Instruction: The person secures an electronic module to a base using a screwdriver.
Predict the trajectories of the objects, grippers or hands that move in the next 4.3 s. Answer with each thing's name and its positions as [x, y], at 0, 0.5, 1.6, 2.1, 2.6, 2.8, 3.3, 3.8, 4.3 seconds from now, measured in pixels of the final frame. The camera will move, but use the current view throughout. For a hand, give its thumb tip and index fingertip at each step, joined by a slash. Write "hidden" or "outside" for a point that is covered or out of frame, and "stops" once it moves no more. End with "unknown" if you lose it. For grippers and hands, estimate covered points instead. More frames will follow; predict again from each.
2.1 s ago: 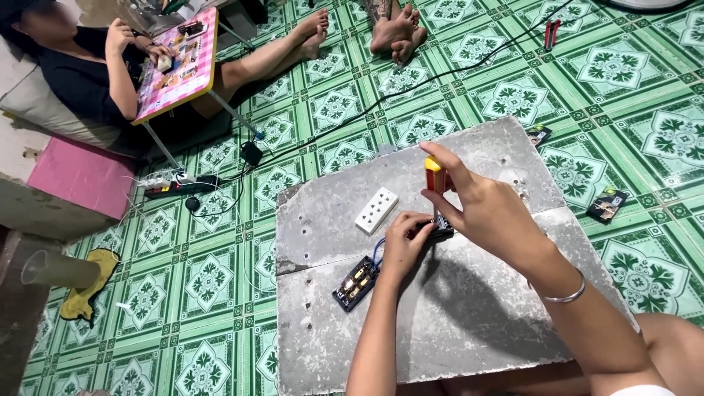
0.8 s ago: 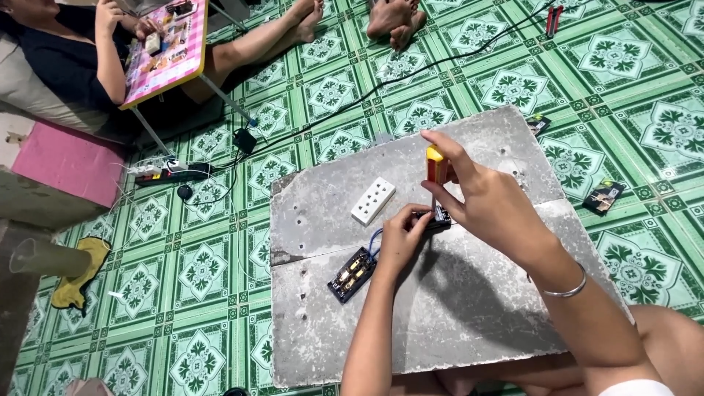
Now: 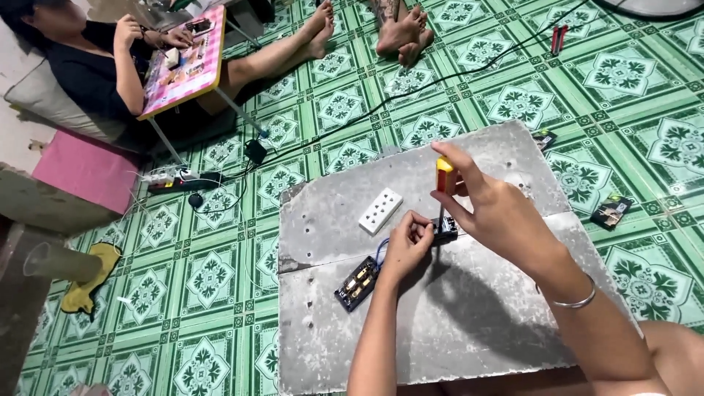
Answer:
right hand: [441, 198]/[440, 145] [438, 201]/[437, 150] [435, 203]/[432, 158] [438, 202]/[434, 156] [437, 201]/[437, 153] [436, 199]/[437, 151] [438, 198]/[437, 153] [441, 195]/[441, 148] [447, 193]/[449, 144]

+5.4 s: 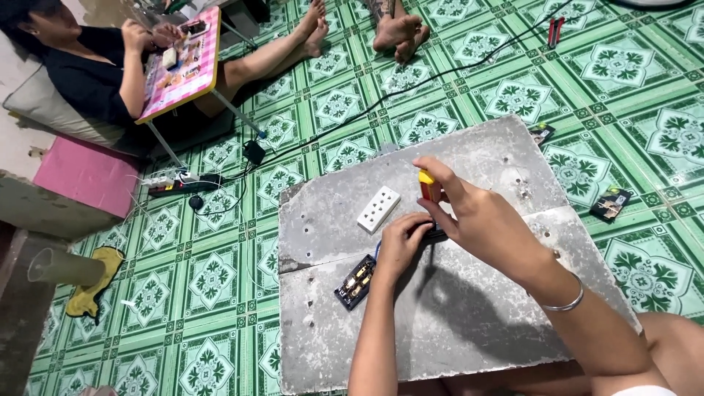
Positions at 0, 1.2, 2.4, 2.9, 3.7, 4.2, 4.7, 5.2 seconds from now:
red and yellow screwdriver: [430, 192] [433, 183] [429, 187] [435, 186] [429, 184] [433, 192] [441, 190] [447, 189]
right hand: [429, 204]/[426, 161] [430, 195]/[429, 146] [419, 192]/[418, 149] [426, 184]/[418, 149] [432, 202]/[419, 147] [438, 209]/[421, 157] [448, 209]/[432, 155] [452, 208]/[440, 152]

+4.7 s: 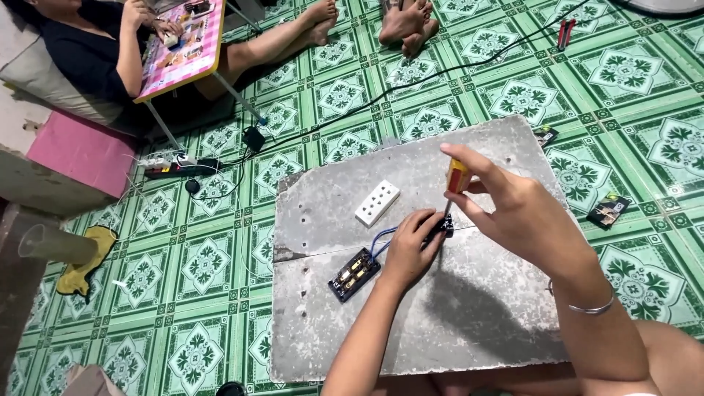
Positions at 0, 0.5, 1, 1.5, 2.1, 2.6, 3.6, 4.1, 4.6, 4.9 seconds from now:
red and yellow screwdriver: [455, 184] [462, 182] [454, 182] [461, 178] [479, 171] [459, 181] [437, 191] [437, 190] [447, 183] [450, 178]
left hand: [441, 235]/[441, 214] [441, 239]/[437, 220] [438, 236]/[428, 218] [427, 228]/[428, 216] [440, 224]/[426, 207] [422, 219]/[415, 202] [428, 226]/[432, 215] [428, 228]/[433, 216] [434, 227]/[434, 217] [435, 226]/[435, 216]
right hand: [460, 204]/[450, 147] [465, 203]/[458, 143] [460, 202]/[452, 144] [465, 200]/[458, 138] [479, 191]/[485, 128] [459, 194]/[458, 138] [443, 205]/[428, 154] [445, 204]/[431, 153] [450, 197]/[441, 143] [449, 194]/[447, 130]

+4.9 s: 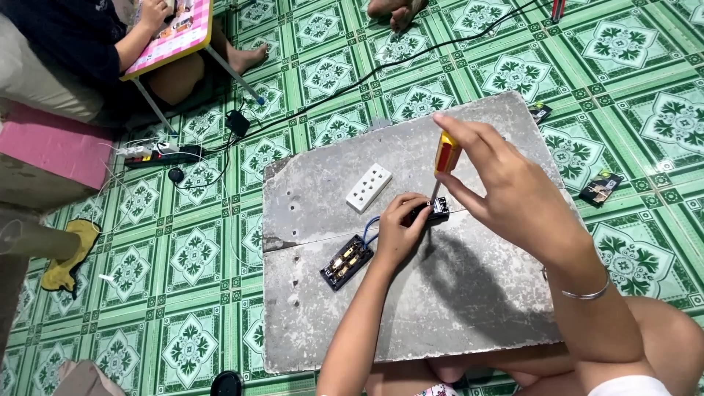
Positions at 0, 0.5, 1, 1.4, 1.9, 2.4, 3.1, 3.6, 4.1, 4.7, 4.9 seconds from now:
red and yellow screwdriver: [444, 162] [443, 165] [442, 165] [443, 166] [441, 168] [460, 168] [453, 169] [455, 164] [455, 162] [454, 163] [451, 167]
right hand: [444, 178]/[442, 111] [442, 181]/[432, 128] [441, 180]/[434, 126] [442, 183]/[436, 127] [442, 188]/[436, 130] [463, 186]/[451, 130] [456, 182]/[443, 135] [457, 163]/[445, 114] [455, 164]/[442, 115] [448, 168]/[440, 115] [446, 172]/[432, 134]

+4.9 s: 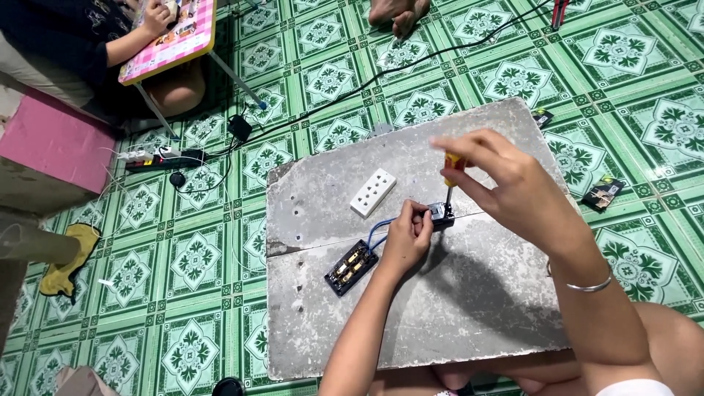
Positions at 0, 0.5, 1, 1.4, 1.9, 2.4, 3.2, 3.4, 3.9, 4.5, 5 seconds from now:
right hand: [448, 177]/[434, 139] [446, 176]/[435, 148] [455, 181]/[441, 155] [471, 183]/[448, 135] [462, 187]/[443, 138] [460, 180]/[452, 135] [454, 186]/[440, 132] [457, 177]/[450, 119] [448, 187]/[437, 137] [451, 192]/[443, 144] [452, 193]/[446, 145]

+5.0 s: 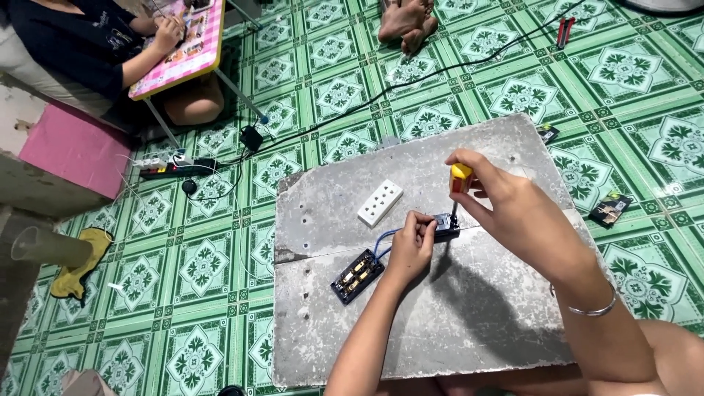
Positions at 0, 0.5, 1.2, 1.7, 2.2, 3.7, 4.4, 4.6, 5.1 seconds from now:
red and yellow screwdriver: [459, 187] [457, 189] [468, 169] [459, 183] [457, 186] [453, 191] [454, 190] [454, 190] [443, 204]
right hand: [459, 202]/[453, 156] [428, 172]/[435, 169] [444, 152]/[473, 90] [435, 178]/[446, 118] [432, 181]/[440, 126] [435, 190]/[430, 174] [435, 190]/[431, 175] [435, 190]/[429, 171] [425, 208]/[412, 188]

